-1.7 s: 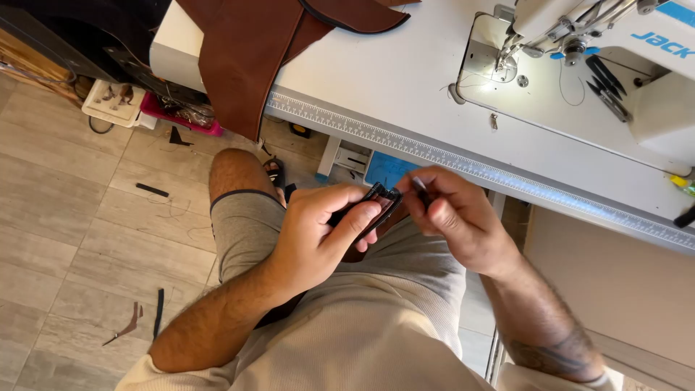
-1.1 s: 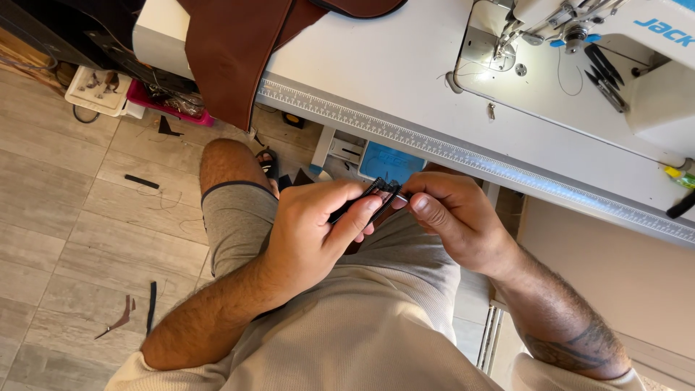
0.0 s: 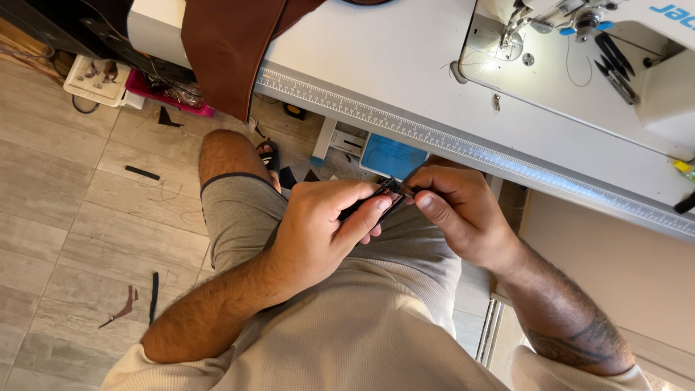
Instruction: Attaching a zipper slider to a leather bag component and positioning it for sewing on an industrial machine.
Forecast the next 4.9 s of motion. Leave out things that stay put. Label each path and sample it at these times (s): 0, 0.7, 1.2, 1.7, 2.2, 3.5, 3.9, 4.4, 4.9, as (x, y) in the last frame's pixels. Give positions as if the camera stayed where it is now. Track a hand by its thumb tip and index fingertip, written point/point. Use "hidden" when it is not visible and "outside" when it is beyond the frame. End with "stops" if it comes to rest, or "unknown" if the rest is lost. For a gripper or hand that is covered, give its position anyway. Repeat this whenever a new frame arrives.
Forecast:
black fabric panel with brown zipper strip: (371, 204) (371, 214) (366, 216) (365, 196) (325, 208) (299, 228) (274, 214) (344, 203) (378, 215)
black thread snips: (410, 192) (419, 198) (405, 200) (405, 217) (379, 212) (408, 224) (481, 103) (489, 107) (489, 107)
brown leather panel with zipper edge and black lining: (228, 46) (228, 46) (228, 46) (228, 46) (228, 46) (228, 46) (228, 46) (228, 46) (241, 24)
left hand: (383, 198)/(389, 204) (394, 206)/(394, 222) (389, 206)/(392, 222) (370, 153)/(388, 151) (303, 119)/(317, 127) (177, 134)/(179, 124) (225, 135)/(228, 132) (357, 106)/(362, 90) outside
right hand: (416, 185)/(405, 201) (408, 195)/(400, 206) (402, 191)/(402, 209) (367, 231)/(393, 207) (355, 211)/(361, 206) (377, 237)/(374, 222) (472, 107)/(487, 91) (370, 162)/(387, 159) (447, 189)/(433, 193)

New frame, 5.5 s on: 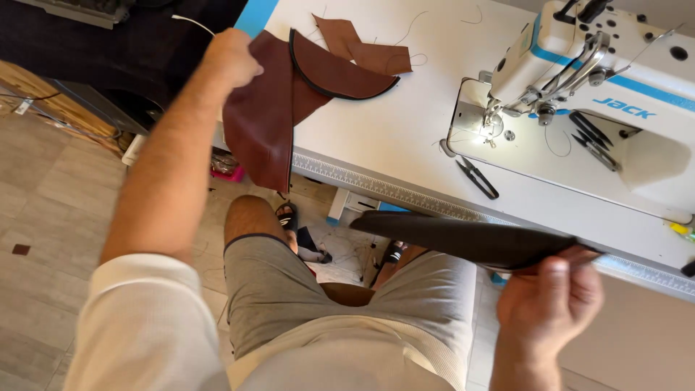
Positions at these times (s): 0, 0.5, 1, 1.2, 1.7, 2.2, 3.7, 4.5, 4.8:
black fabric panel with brown zipper strip: (478, 241) (363, 260) (375, 263) (390, 259) (396, 281) (368, 273) (306, 154) (315, 146) (320, 152)
brown leather panel with zipper edge and black lining: (261, 114) (271, 165) (310, 217) (316, 220) (324, 261) (341, 288) (253, 245) (245, 272) (244, 272)
left hand: (261, 72)/(250, 58) (250, 174)/(254, 118) (292, 203)/(299, 157) (298, 217)/(314, 168) (308, 256)/(325, 214) (332, 289)/(336, 294) (233, 258)/(237, 251) (300, 312)/(299, 310) (305, 300)/(304, 301)
right hand: (555, 263)/(556, 257) (406, 238)/(427, 235) (428, 245)/(461, 249) (415, 242)/(450, 249) (383, 250)/(415, 249) (402, 287)/(431, 291) (443, 150)/(462, 126) (362, 176)/(372, 140) (405, 210)/(433, 176)

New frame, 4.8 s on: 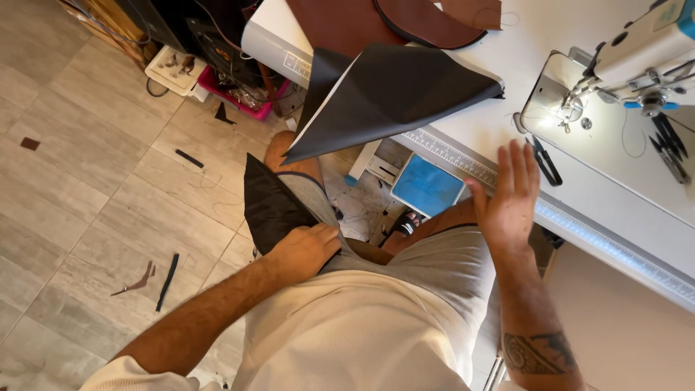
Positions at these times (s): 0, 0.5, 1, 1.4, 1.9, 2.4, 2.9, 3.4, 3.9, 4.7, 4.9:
black thread snips: (545, 161) (545, 157) (357, 247) (352, 243) (347, 241) (602, 197) (618, 203) stops
brown leather panel with zipper edge and black lining: (276, 209) (280, 207) (279, 207) (279, 207) (278, 206) (278, 210) (278, 225) (408, 231) (402, 232) (400, 204) (404, 210)
small metal zipper slider: hidden hidden hidden hidden hidden hidden hidden hidden hidden (484, 180) (449, 217)
left hand: (333, 248)/(332, 248) (324, 235)/(325, 239) (338, 232)/(331, 234) (338, 232)/(330, 234) (336, 231)/(330, 232) (337, 255)/(330, 252) (324, 261)/(348, 259) (385, 207)/(374, 138) (405, 218)/(414, 212) (419, 194)/(422, 189) (425, 203)/(424, 199)
right hand: (462, 178)/(499, 149) (542, 164)/(555, 143) (357, 254)/(356, 243) (346, 247)/(353, 243) (346, 250)/(356, 250) (593, 200)/(609, 190) (389, 259)/(402, 226) (437, 238)/(442, 234) (548, 146)/(552, 142) (490, 171)/(484, 169) (452, 212)/(445, 206)

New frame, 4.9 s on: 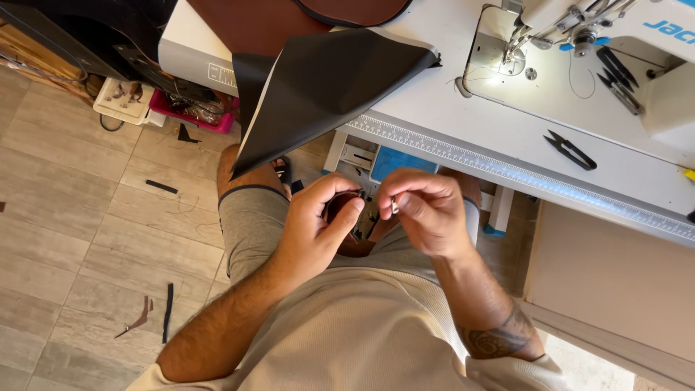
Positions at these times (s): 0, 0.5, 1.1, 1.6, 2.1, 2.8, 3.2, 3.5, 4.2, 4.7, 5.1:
black fabric panel with brown zipper strip: (321, 87) (321, 87) (321, 87) (321, 87) (321, 87) (321, 87) (323, 86) (354, 79) (420, 242) (390, 164) (374, 154)
brown leather panel with zipper edge and black lining: (343, 209) (347, 215) (349, 221) (350, 224) (349, 225) (325, 247) (312, 245) (312, 244) (296, 256) (320, 231) (314, 236)
small metal zipper slider: (394, 204) (374, 203) (373, 203) (375, 207) (377, 209) (357, 241) (340, 235) (339, 234) (322, 245) (365, 226) (352, 239)
left hand: (362, 197)/(362, 193) (364, 200)/(367, 198) (365, 206)/(366, 207) (370, 212)/(370, 211) (372, 215)/(371, 210) (349, 239)/(349, 238) (335, 236)/(333, 236) (335, 236)/(332, 239) (317, 246)/(315, 249) (355, 227)/(354, 217) (335, 233)/(343, 237)
right hand: (396, 199)/(388, 194) (381, 204)/(381, 194) (368, 205)/(371, 193) (374, 209)/(373, 201) (376, 212)/(373, 202) (446, 83)/(443, 73) (439, 53)/(440, 50) (472, 21)/(486, 17) (526, 39)/(529, 29) (393, 65)/(411, 59) (388, 133)/(414, 132)

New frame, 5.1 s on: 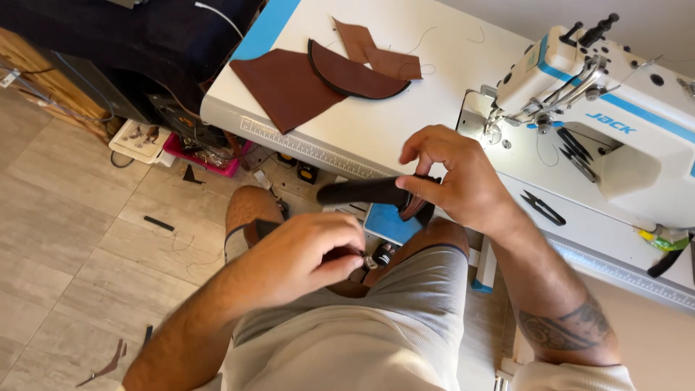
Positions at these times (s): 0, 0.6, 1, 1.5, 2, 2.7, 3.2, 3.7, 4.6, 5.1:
black fabric panel with brown zipper strip: (386, 195) (401, 241) (404, 247) (405, 244) (398, 250) (405, 243) (391, 236) (392, 238) (391, 237) (379, 223)
brown leather panel with zipper edge and black lining: (337, 257) (372, 254) (369, 258) (355, 248) (371, 268) (356, 257) (353, 263) stops
small metal zipper slider: (368, 262) (404, 238) (394, 239) (384, 228) (389, 244) (385, 244) (385, 249) (387, 251) (384, 250) (383, 258)
left hand: (355, 256)/(360, 260) (394, 238)/(394, 234) (383, 238)/(385, 237) (376, 227)/(381, 232) (383, 240)/(387, 239) (378, 242)/(385, 240) (378, 246)/(386, 245) (380, 247)/(389, 247) (378, 247)/(386, 248) (381, 247)/(382, 251)
right hand: (398, 180)/(418, 180) (398, 195)/(399, 203) (401, 225)/(394, 215) (416, 208)/(422, 200) (395, 248)/(398, 226) (394, 252)/(396, 226) (389, 246)/(377, 238) (388, 248)/(383, 242) (390, 247)/(383, 237) (385, 250)/(381, 250)

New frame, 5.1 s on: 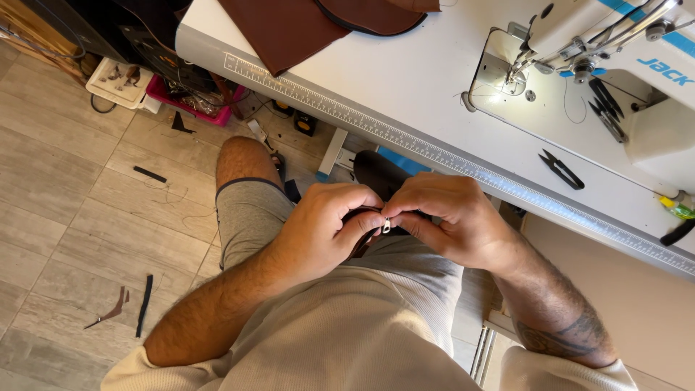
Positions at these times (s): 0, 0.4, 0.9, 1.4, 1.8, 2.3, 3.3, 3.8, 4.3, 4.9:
black fabric panel with brown zipper strip: (386, 187) (406, 223) (397, 209) (387, 215) (385, 219) (381, 222) (377, 215) (360, 212) (367, 217) (346, 213)
brown leather panel with zipper edge and black lining: (358, 228) (360, 231) (357, 227) (351, 223) (345, 235) (342, 237) (346, 234) (329, 233) stops
small metal zipper slider: (387, 224) (390, 216) (383, 209) (377, 216) (372, 210) (367, 216) (369, 221) (354, 217) (356, 219) hidden
left hand: (384, 212)/(385, 216) (388, 211)/(390, 210) (381, 202)/(380, 200) (375, 205)/(377, 202) (378, 207)/(368, 200) (362, 209)/(352, 190) (375, 207)/(375, 200) (364, 204)/(362, 200) (359, 199)/(363, 196) (349, 190)/(356, 182)
right hand: (389, 215)/(384, 216) (397, 215)/(392, 207) (389, 206)/(383, 187) (382, 212)/(379, 168) (375, 208)/(370, 196) (368, 214)/(362, 207) (378, 213)/(379, 180) (366, 210)/(370, 181) (364, 214)/(370, 188) (348, 219)/(344, 212)

